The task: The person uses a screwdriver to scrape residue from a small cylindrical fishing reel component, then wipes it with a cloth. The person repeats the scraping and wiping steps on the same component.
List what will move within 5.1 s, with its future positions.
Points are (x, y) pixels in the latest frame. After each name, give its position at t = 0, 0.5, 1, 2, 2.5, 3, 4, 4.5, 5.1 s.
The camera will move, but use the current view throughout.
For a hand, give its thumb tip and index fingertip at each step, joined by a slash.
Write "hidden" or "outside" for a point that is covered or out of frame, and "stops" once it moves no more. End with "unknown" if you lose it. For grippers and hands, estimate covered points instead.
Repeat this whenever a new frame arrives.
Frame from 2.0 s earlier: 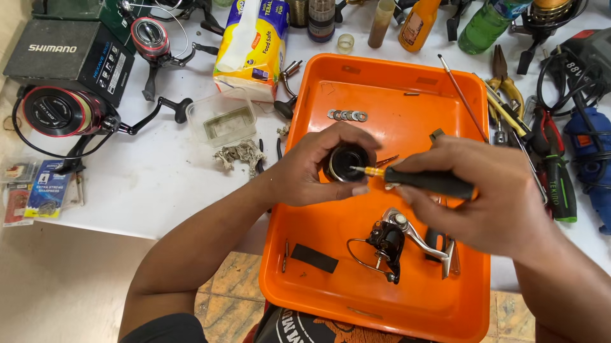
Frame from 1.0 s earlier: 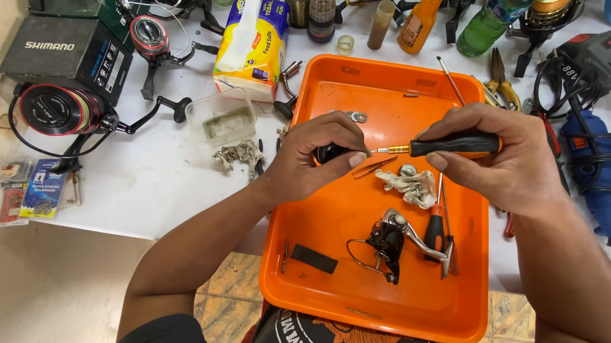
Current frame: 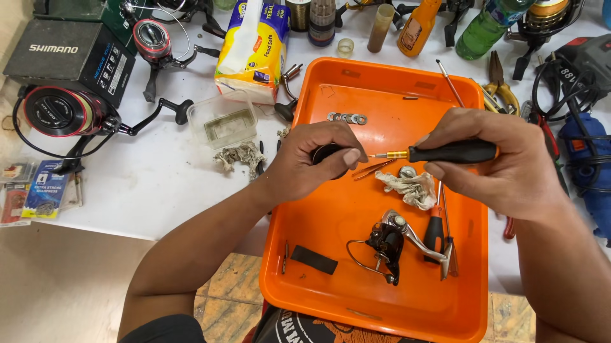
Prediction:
black and gold reel spool: (328, 158) (347, 181) (349, 190) (349, 182) (342, 185) (350, 192) (338, 202) (334, 199) (332, 197)
black and orange screwdriver with gold collar: (434, 153) (423, 204) (408, 213) (389, 222) (410, 212) (397, 222) (379, 222) (381, 217) (378, 215)
left hand: (356, 154)/(363, 159) (365, 228)/(379, 167) (373, 212)/(366, 180) (368, 206)/(366, 173) (365, 218)/(361, 174) (372, 215)/(368, 182) (327, 214)/(362, 193) (319, 200)/(361, 185) (316, 188)/(365, 179)
right hand: (429, 166)/(423, 143) (411, 214)/(412, 192) (395, 220)/(394, 203) (379, 223)/(379, 215) (412, 215)/(397, 214) (391, 227)/(378, 217) (383, 222)/(364, 229) (386, 221)/(365, 227) (383, 222)/(363, 224)

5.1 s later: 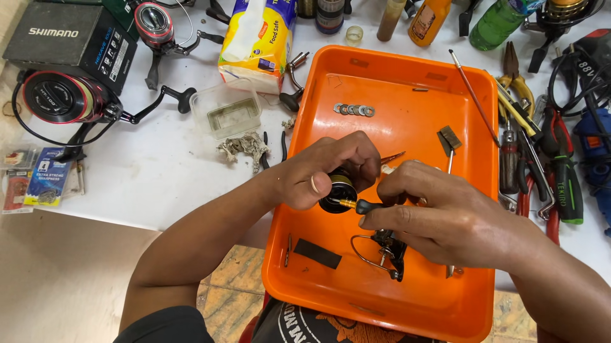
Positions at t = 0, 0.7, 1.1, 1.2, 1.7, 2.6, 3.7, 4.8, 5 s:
black and gold reel spool: (338, 192) (340, 190) (339, 189) (338, 189) (333, 188) (338, 171) (347, 176) (344, 178) (342, 181)
black and orange screwdriver with gold collar: (385, 212) (384, 211) (381, 211) (381, 212) (386, 214) (428, 172) (385, 206) (380, 214) (379, 212)
left hand: (322, 184)/(373, 175) (325, 179)/(378, 167) (322, 179)/(378, 166) (322, 178)/(378, 166) (314, 173)/(374, 165) (354, 149)/(358, 160) (348, 146)/(371, 133) (347, 149)/(375, 129) (341, 149)/(378, 129)
right hand: (390, 219)/(369, 221) (386, 214)/(367, 217) (381, 215)/(365, 219) (383, 216)/(365, 220) (386, 214)/(371, 219) (419, 179)/(413, 173) (370, 211)/(376, 194) (371, 217)/(366, 209) (376, 215)/(365, 211)

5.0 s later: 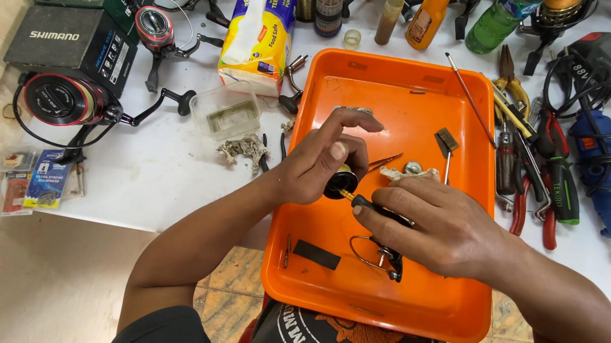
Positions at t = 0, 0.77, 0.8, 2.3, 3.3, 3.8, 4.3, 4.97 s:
black and gold reel spool: (341, 181) (336, 177) (335, 177) (351, 160) (353, 149) (354, 160) (349, 156) (347, 176)
black and orange screwdriver with gold collar: (378, 212) (408, 180) (409, 180) (401, 187) (394, 184) (390, 193) (392, 194) (420, 175)
left hand: (340, 149)/(376, 130) (348, 137)/(354, 148) (348, 138)/(356, 149) (361, 182)/(375, 121) (354, 161)/(363, 109) (356, 175)/(371, 102) (345, 171)/(367, 96) (354, 147)/(363, 145)
right hand: (374, 215)/(364, 211) (403, 187)/(399, 180) (404, 186)/(400, 179) (386, 188)/(391, 175) (378, 190)/(386, 176) (380, 198)/(383, 181) (384, 205)/(389, 189) (407, 181)/(419, 162)

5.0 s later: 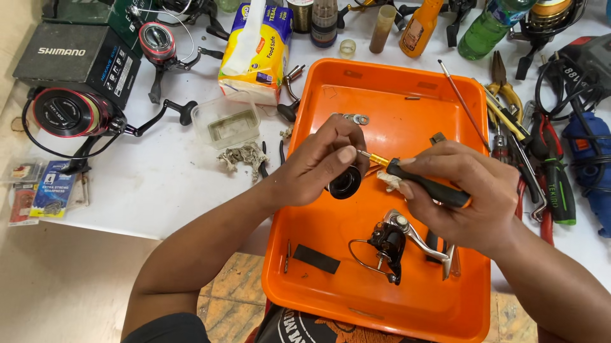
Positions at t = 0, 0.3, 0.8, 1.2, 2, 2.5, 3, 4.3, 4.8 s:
black and gold reel spool: (344, 180) (338, 175) (344, 173) (355, 169) (360, 165) (350, 161) (344, 169) (337, 180) (338, 186)
black and orange screwdriver with gold collar: (413, 177) (416, 179) (398, 206) (395, 200) (389, 198) (391, 200) (387, 200) (379, 207) (416, 178)
left hand: (349, 152)/(359, 150) (344, 142)/(347, 154) (337, 142)/(361, 130) (341, 152)/(364, 134) (346, 149)/(366, 136) (340, 138)/(362, 124) (341, 139)/(363, 129) (343, 139)/(371, 133) (349, 142)/(353, 161)
right hand: (401, 184)/(412, 165) (408, 187)/(417, 168) (388, 213)/(394, 192) (384, 203)/(391, 186) (376, 199)/(386, 192) (383, 208)/(388, 193) (378, 206)/(382, 192) (371, 207)/(370, 201) (407, 184)/(410, 170)

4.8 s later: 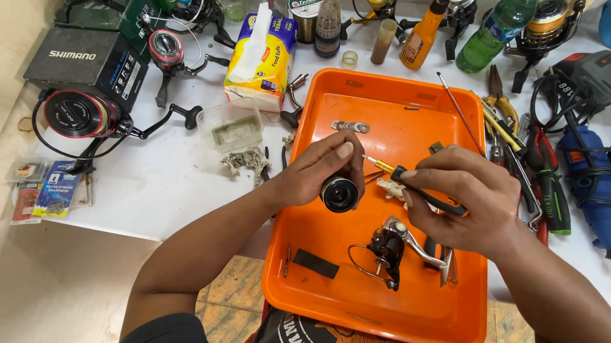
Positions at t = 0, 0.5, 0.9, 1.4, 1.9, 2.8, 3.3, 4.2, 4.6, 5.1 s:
black and gold reel spool: (339, 191) (336, 188) (341, 183) (350, 179) (354, 170) (339, 172) (348, 179) (349, 180) (346, 174) (344, 171)
black and orange screwdriver with gold collar: (414, 185) (413, 194) (396, 208) (383, 207) (381, 197) (386, 199) (387, 202) (391, 194) (385, 190) (380, 190)
left hand: (351, 149)/(354, 168) (351, 151)/(349, 156) (347, 147)/(353, 143) (347, 152)/(369, 145) (347, 152)/(365, 133) (342, 136)/(367, 132) (349, 149)/(373, 140) (346, 152)/(372, 143) (338, 142)/(362, 136) (332, 139)/(358, 134)
right hand: (406, 191)/(409, 177) (402, 200)/(406, 183) (388, 214)/(392, 201) (373, 211)/(377, 199) (373, 201)/(378, 188) (382, 202)/(385, 190) (378, 201)/(385, 193) (380, 197)/(387, 190) (375, 199)/(381, 182) (369, 197)/(377, 184)

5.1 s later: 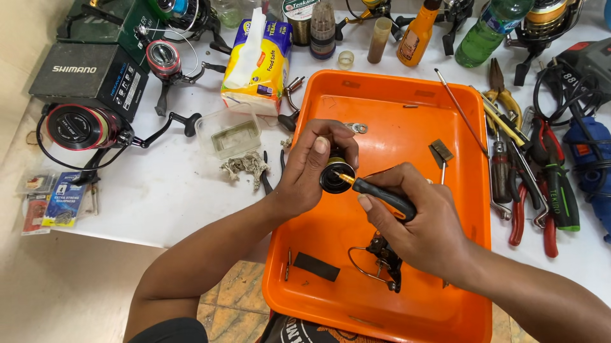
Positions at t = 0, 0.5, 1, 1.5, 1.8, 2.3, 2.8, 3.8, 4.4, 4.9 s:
black and gold reel spool: (336, 175) (331, 171) (324, 170) (330, 182) (323, 173) (334, 170) (331, 180) (330, 187) (334, 178) (335, 171)
black and orange screwdriver with gold collar: (375, 192) (371, 189) (383, 184) (395, 167) (390, 186) (383, 185) (403, 190) (383, 215) (371, 212) (366, 207)
left hand: (322, 143)/(349, 137) (312, 135)/(337, 137) (316, 128)/(336, 131) (338, 144)/(342, 155) (322, 129)/(326, 137) (323, 136)/(330, 135) (318, 177)/(348, 124) (324, 161)/(352, 131) (341, 168)/(355, 133) (326, 145)/(339, 118)
right hand: (364, 200)/(372, 186) (362, 197)/(370, 184) (377, 196)/(384, 175) (389, 178)/(396, 157) (383, 195)/(394, 173) (372, 193)/(385, 175) (392, 196)/(405, 178) (376, 217)/(380, 206) (359, 209)/(368, 203) (360, 196)/(371, 208)

